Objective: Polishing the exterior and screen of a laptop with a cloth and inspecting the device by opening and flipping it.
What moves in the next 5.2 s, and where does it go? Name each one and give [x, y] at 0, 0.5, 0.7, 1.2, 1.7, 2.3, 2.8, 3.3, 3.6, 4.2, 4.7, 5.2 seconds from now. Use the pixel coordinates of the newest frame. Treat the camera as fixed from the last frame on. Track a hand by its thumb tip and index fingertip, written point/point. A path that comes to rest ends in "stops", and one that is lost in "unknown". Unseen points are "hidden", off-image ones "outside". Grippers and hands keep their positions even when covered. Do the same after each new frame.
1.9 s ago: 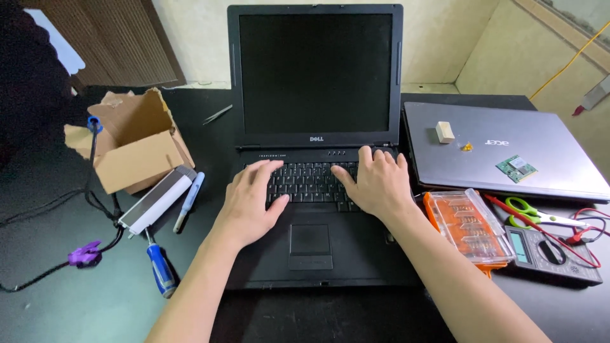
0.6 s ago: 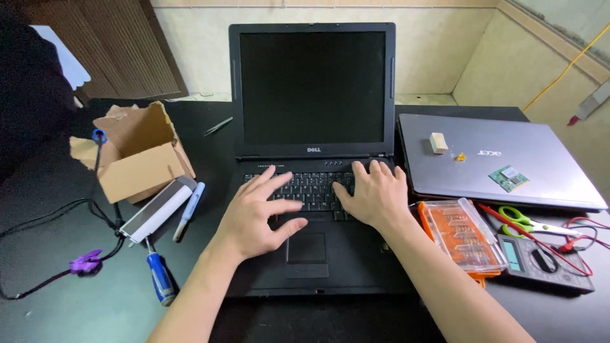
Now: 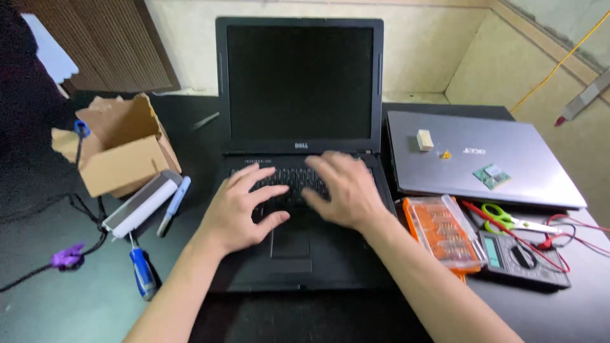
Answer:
left hand: [287, 219]/[286, 193] [278, 207]/[274, 192] [286, 209]/[285, 172] [275, 208]/[255, 142] [277, 205]/[261, 154] [288, 250]/[293, 177] [290, 271]/[304, 183] [285, 273]/[293, 176] [288, 274]/[297, 176] [279, 259]/[295, 226] [278, 264]/[286, 244] [280, 249]/[296, 252]
right hand: [308, 197]/[309, 163] [298, 212]/[304, 192] [299, 212]/[302, 186] [296, 228]/[292, 219] [296, 233]/[291, 213] [295, 238]/[291, 219] [300, 235]/[293, 217] [297, 271]/[276, 197] [299, 274]/[280, 191] [299, 269]/[285, 188] stops

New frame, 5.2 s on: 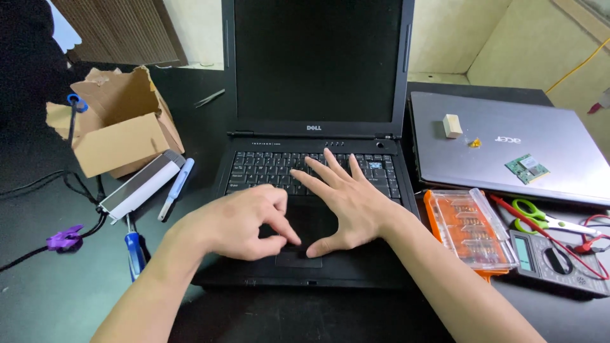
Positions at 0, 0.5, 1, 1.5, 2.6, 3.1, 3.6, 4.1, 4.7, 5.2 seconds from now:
small translucent spray bottle: hidden hidden hidden hidden hidden hidden hidden hidden [328, 199] [304, 211]
left hand: [285, 241]/[303, 244] [287, 249]/[298, 248] [281, 250]/[287, 252] [282, 267]/[287, 219] [289, 260]/[300, 231] [292, 253]/[307, 233] [299, 255]/[309, 211] [301, 236]/[309, 207] [329, 231]/[319, 196] [296, 239]/[285, 219]
right hand: [307, 259]/[292, 170] [304, 242]/[295, 172] [308, 230]/[297, 173] [307, 257]/[285, 186] [307, 263]/[287, 189] [309, 262]/[288, 187] [312, 259]/[287, 181] [477, 198]/[475, 179] [360, 194]/[361, 170] [303, 233]/[274, 180]

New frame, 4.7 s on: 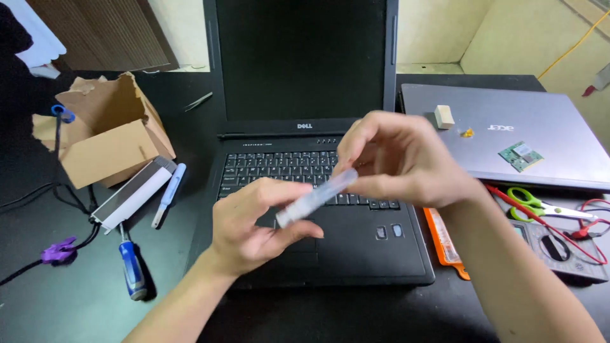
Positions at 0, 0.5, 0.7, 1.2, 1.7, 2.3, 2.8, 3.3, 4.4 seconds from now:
small translucent spray bottle: [316, 198] [293, 212] [308, 195] [352, 234] [382, 259] [410, 298] [392, 209] [384, 168] [483, 102]
left hand: [320, 231]/[308, 196] [284, 241]/[275, 220] [259, 218]/[274, 203] [293, 209]/[291, 201] [298, 207]/[295, 203] [305, 207]/[301, 205] [302, 211]/[299, 207] [305, 209]/[300, 207] [304, 214]/[295, 215]
right hand: [349, 192]/[347, 167] [293, 234]/[261, 182] [308, 213]/[281, 167] [361, 255]/[323, 215] [383, 301]/[367, 227] [370, 294]/[382, 240] [382, 187]/[384, 195] [365, 163]/[366, 152] [457, 100]/[484, 83]

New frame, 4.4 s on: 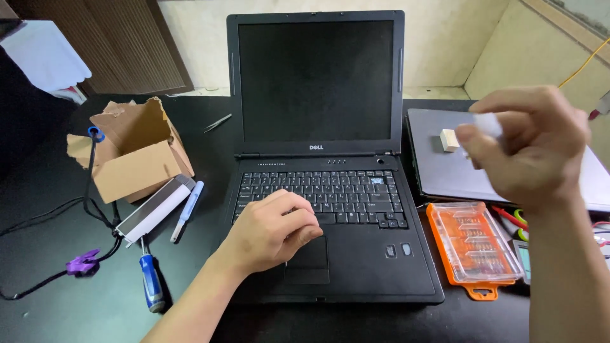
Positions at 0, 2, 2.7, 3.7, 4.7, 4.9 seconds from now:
small translucent spray bottle: [484, 128] hidden [413, 150] [398, 153] [404, 150] [407, 149]
white and grey cleaning brush block: [155, 209] [155, 209] [177, 191] [276, 194] [304, 171] [366, 235]
left hand: [319, 228]/[310, 229] [58, 141]/[125, 162] [179, 232]/[172, 190] [291, 205]/[281, 183] [320, 178]/[307, 164] [389, 252]/[376, 227]
right hand: [461, 126]/[484, 111] [542, 241]/[563, 236] [409, 161]/[392, 154] [399, 154]/[394, 156] [402, 153]/[397, 152] [405, 150]/[400, 153]

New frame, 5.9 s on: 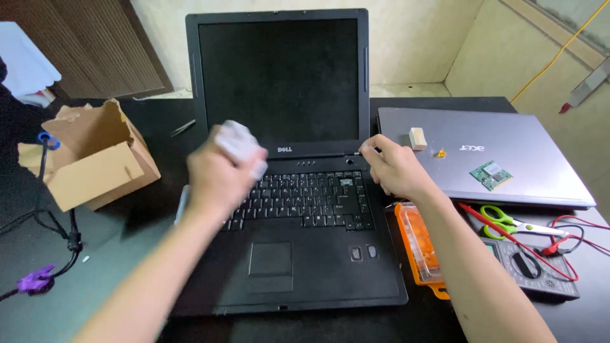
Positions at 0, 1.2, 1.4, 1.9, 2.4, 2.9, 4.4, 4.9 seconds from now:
small translucent spray bottle: [371, 151] [392, 144] [392, 144] [389, 146] [387, 146] hidden [350, 187] [350, 189]
white and grey cleaning brush block: [241, 151] [286, 146] [390, 229] [317, 207] [323, 194] [331, 152] [209, 62] [197, 44]
left hand: [262, 151]/[241, 145] [303, 149]/[292, 146] [408, 245]/[402, 228] [331, 219]/[311, 215] [332, 215]/[326, 192] [340, 166]/[330, 149] [224, 62]/[212, 45] [206, 44]/[193, 30]
right hand: [369, 150]/[363, 153] [380, 135]/[379, 140] [381, 136]/[380, 142] [377, 141]/[378, 144] [376, 142]/[376, 144] [383, 134]/[382, 142] [334, 209]/[363, 200] [335, 212]/[366, 202]

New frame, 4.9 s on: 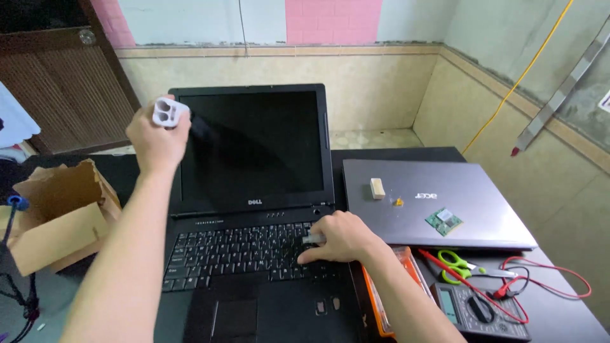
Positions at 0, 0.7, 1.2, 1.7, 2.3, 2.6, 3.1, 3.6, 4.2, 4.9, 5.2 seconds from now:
small translucent spray bottle: [314, 238] [315, 235] [315, 234] [316, 235] [315, 235] [315, 234] [316, 232] [321, 219] [337, 207] stops
white and grey cleaning brush block: [172, 114] [201, 147] [203, 167] [276, 172] [203, 232] [161, 284] [154, 301] outside [207, 280] [359, 317] [300, 309]
left hand: [182, 111]/[170, 101] [216, 154]/[205, 144] [216, 174]/[198, 174] [289, 187]/[276, 180] [220, 250]/[204, 246] [175, 307]/[184, 286] [162, 330]/[177, 297] outside [216, 298]/[226, 276] outside/[362, 342] [292, 342]/[289, 309]
right hand: [300, 261]/[329, 250] [303, 264]/[328, 247] [303, 262]/[328, 247] [306, 259]/[329, 249] [305, 259]/[330, 249] [304, 258]/[329, 249] [304, 240]/[322, 247] [306, 221]/[336, 233] [326, 208]/[345, 231] [326, 201]/[352, 225] [326, 200]/[353, 223]

